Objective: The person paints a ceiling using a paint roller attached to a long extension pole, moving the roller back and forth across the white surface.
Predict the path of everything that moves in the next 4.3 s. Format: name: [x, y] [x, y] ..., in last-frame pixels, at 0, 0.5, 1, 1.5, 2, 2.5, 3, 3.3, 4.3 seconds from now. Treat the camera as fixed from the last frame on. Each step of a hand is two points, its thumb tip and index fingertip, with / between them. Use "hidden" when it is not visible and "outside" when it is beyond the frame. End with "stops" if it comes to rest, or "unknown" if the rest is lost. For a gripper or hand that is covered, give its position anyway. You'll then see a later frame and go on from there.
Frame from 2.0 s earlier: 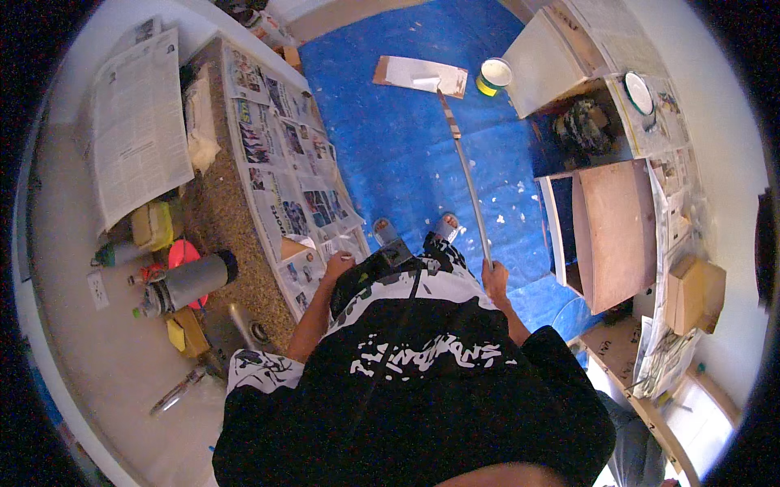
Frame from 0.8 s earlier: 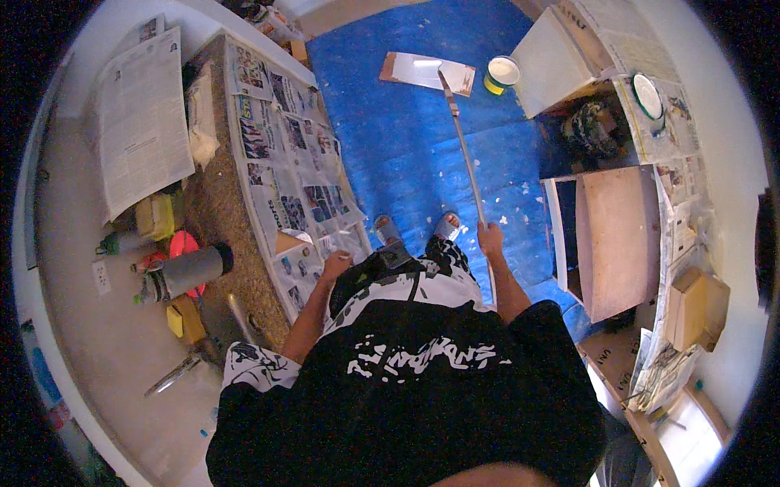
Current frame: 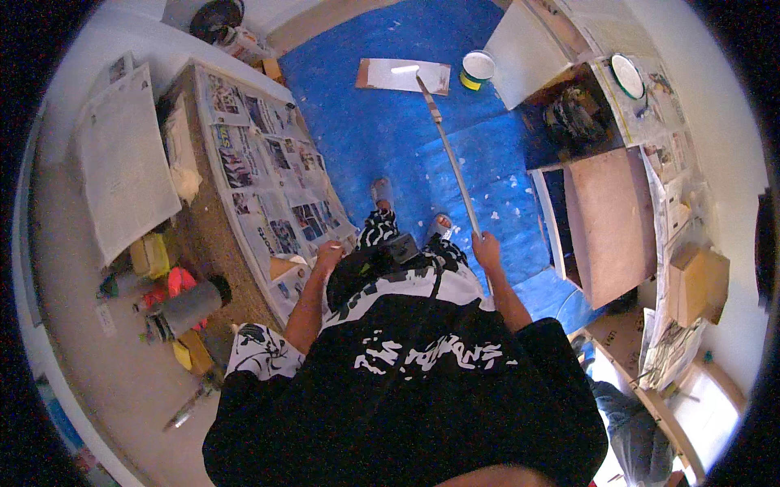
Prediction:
paint roller on long metal extension pole: [458, 174] [450, 172] [458, 148] [501, 165] [507, 138] [523, 139] [536, 135] [528, 116] [522, 109]
left hand: [342, 247]/[341, 242] [337, 185]/[337, 183] [345, 196]/[343, 194] [393, 233]/[390, 229] [413, 239]/[409, 238] [435, 204]/[430, 201] [462, 252]/[459, 253] [467, 245]/[459, 241] [462, 244]/[457, 243]
right hand: [473, 232]/[480, 236] [477, 263]/[482, 269] [485, 212]/[494, 216] [537, 233]/[541, 240] [537, 179]/[543, 183] [575, 200]/[578, 206] [591, 189]/[594, 193] [568, 153]/[573, 157] [559, 141]/[564, 145]

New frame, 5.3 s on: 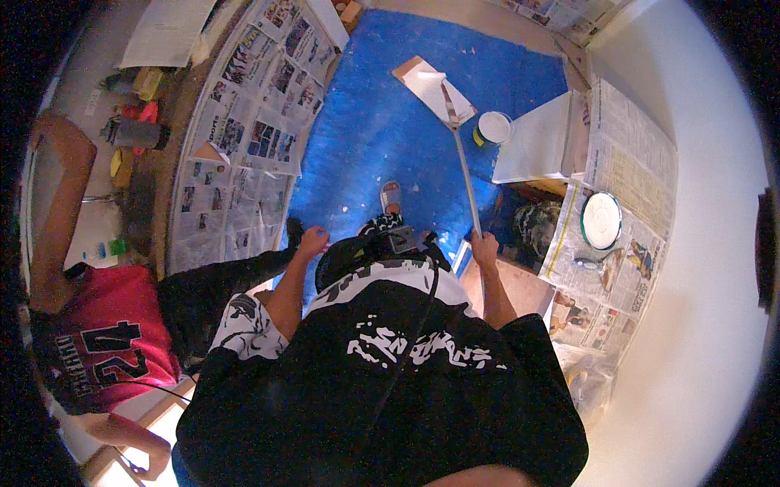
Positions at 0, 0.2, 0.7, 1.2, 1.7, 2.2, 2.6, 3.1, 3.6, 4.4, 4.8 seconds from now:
paint roller on long metal extension pole: [467, 177] [467, 184] [468, 204] [476, 183] [468, 194] [469, 171] [462, 185] [471, 177] [466, 184] [469, 200] [467, 184]
left hand: [328, 235]/[325, 231] [330, 241]/[329, 238] [339, 231]/[337, 228] [330, 243]/[326, 240] [333, 239]/[329, 234] [326, 244]/[323, 240] [325, 242]/[322, 238] [325, 241]/[324, 238] [311, 242]/[312, 236] [312, 250]/[312, 245] [313, 258]/[310, 253]
right hand: [474, 230]/[480, 237] [474, 249]/[481, 252] [477, 290]/[480, 297] [486, 240]/[491, 244] [483, 279]/[489, 282] [479, 230]/[484, 234] [473, 267]/[479, 272] [479, 226]/[485, 232] [472, 262]/[477, 266] [479, 281]/[481, 288] [468, 236]/[473, 241]

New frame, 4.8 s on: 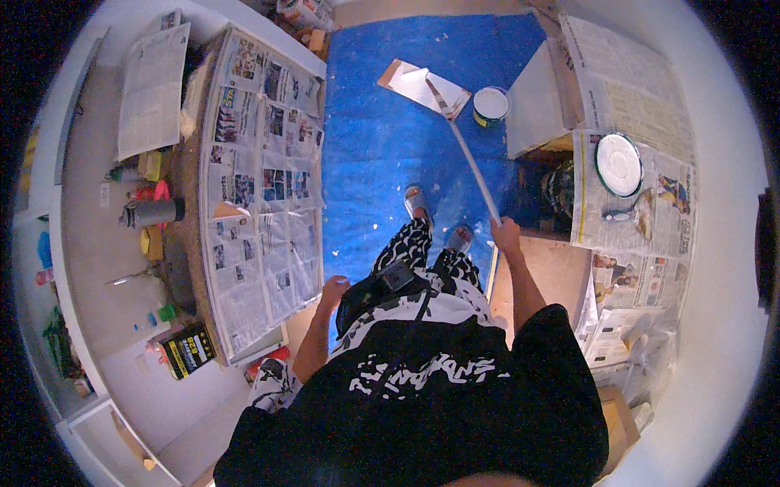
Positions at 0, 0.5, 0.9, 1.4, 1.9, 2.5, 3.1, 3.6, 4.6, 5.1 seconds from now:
paint roller on long metal extension pole: [475, 170] [486, 218] [406, 178] [319, 165] [133, 132] hidden hidden hidden [90, 423] [44, 238]
left hand: [347, 282]/[345, 278] [363, 243]/[360, 240] [373, 159]/[373, 152] [330, 170]/[327, 151] [105, 71]/[109, 39] unknown
right hand: [491, 222]/[498, 226] [486, 246]/[490, 251] [443, 243]/[447, 244] [368, 283]/[374, 279] [329, 336]/[341, 331] [218, 250]/[208, 228] [197, 179]/[185, 151] [194, 212]/[184, 186] [269, 432]/[260, 434] [208, 343]/[191, 335]

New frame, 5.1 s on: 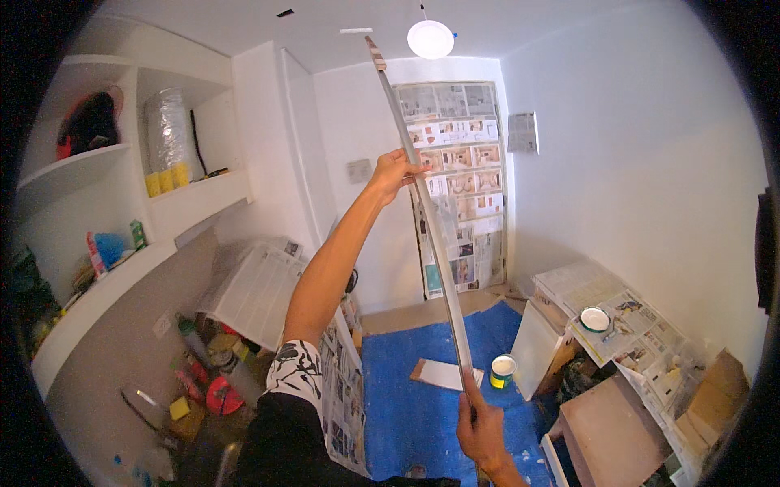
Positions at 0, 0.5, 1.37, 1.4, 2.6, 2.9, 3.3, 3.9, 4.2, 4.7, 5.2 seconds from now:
paint roller on long metal extension pole: [431, 222] [396, 183] [402, 194] [402, 196] [382, 247] [376, 208] [378, 180] [372, 180] [358, 175] [345, 209] [297, 275]
left hand: [423, 168]/[419, 153] [395, 148]/[396, 138] [397, 144]/[396, 128] [399, 146]/[397, 129] [386, 184]/[384, 146] [379, 145]/[381, 131] [379, 138]/[381, 132] [374, 158]/[375, 149] [357, 140]/[360, 134] [345, 157]/[350, 142] [282, 197]/[304, 159]
right hand: [463, 403]/[471, 370] [413, 302]/[419, 281] [429, 387]/[433, 364] [432, 399]/[435, 377] outside [417, 454]/[424, 425] [397, 321]/[401, 297] [397, 323]/[400, 305] [379, 304]/[381, 285] [383, 424]/[386, 406] outside

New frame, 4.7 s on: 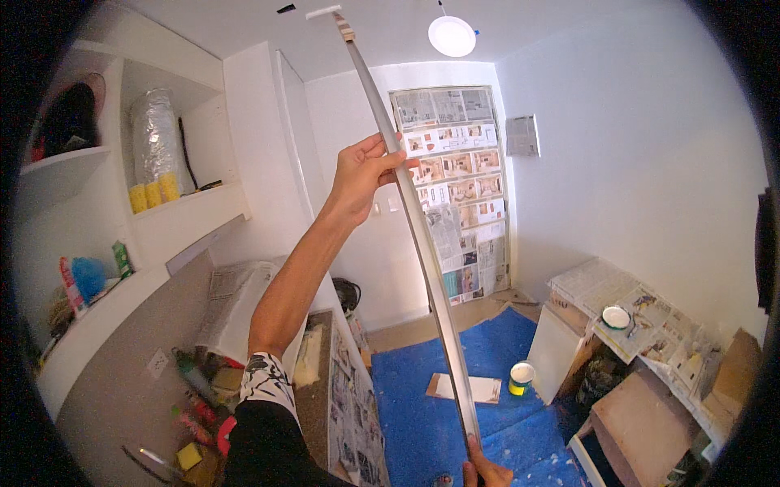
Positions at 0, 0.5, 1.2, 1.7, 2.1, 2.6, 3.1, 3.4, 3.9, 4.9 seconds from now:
paint roller on long metal extension pole: [414, 219] [461, 329] [384, 194] [381, 187] [362, 187] [361, 230] [319, 297] [337, 239] [357, 190] [345, 282]
left hand: [405, 154]/[401, 137] [444, 190]/[430, 135] [373, 129]/[373, 128] [377, 155]/[379, 152] [355, 149]/[357, 144] [349, 156]/[357, 144] [309, 162]/[331, 144] [324, 131]/[335, 129] [346, 135]/[351, 134] [319, 207]/[336, 169]
right hand: [468, 465]/[470, 445] outside [423, 376]/[426, 346] [422, 344]/[424, 318] [405, 357]/[403, 334] outside/[424, 470] outside outside/[404, 459] [390, 338]/[388, 313] outside

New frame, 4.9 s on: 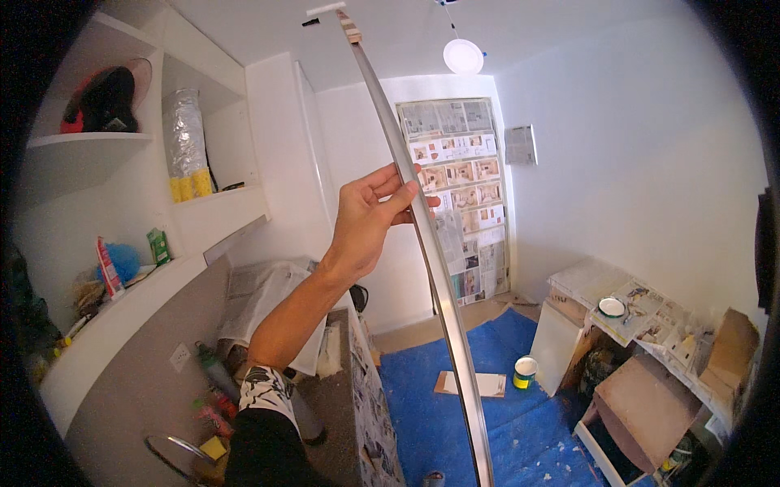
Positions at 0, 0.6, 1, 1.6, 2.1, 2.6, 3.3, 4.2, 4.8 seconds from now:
paint roller on long metal extension pole: [429, 240] [454, 264] [453, 244] [418, 195] [416, 187] [451, 223] [505, 254] [445, 181] [475, 187]
left hand: [419, 186]/[420, 165] [454, 231]/[452, 199] [442, 184]/[443, 164] [407, 149]/[408, 148] [406, 149]/[407, 147] [439, 167]/[442, 160] [485, 185]/[488, 173] [431, 137]/[431, 138] [456, 138]/[458, 141]
right hand: outside outside outside [453, 343]/[455, 320] [449, 328]/[451, 308] [497, 481]/[497, 471] outside [477, 307]/[479, 284] [516, 370]/[517, 349]

